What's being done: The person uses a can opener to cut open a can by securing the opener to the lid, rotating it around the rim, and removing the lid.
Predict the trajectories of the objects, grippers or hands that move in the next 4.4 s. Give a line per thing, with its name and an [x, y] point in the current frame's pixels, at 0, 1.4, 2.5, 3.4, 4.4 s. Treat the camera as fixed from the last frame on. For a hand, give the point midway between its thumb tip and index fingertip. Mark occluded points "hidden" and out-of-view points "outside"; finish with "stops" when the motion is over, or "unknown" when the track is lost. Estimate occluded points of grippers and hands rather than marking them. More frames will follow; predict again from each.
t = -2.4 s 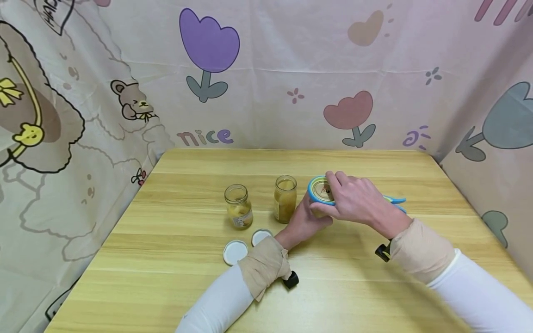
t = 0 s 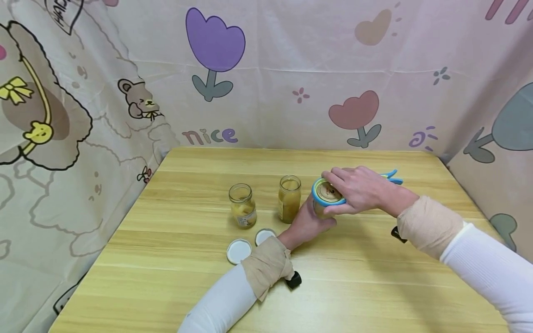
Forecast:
blue and yellow jar opener: [355, 186] [357, 178] [365, 193] [369, 237] [353, 278]
gold jar lid with white underside: [329, 191] [328, 190] hidden [357, 206] [331, 248]
right hand: [321, 196] [323, 195] [349, 185] [357, 205] [326, 248]

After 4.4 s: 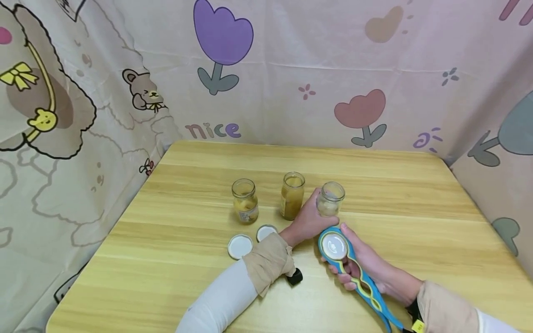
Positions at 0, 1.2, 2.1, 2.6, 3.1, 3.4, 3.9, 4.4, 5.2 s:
blue and yellow jar opener: [356, 277] [354, 276] [353, 275] [358, 265] [366, 254] [373, 255] [382, 250] [381, 240] hidden
gold jar lid with white underside: [334, 246] [332, 246] [316, 243] stops
left hand: [332, 207] [331, 206] [330, 205] [331, 205] [329, 202] [325, 204] [315, 215] [299, 239] unknown
right hand: [329, 246] [325, 248] [324, 249] [335, 237] [344, 225] [351, 225] [360, 223] [359, 224] unknown

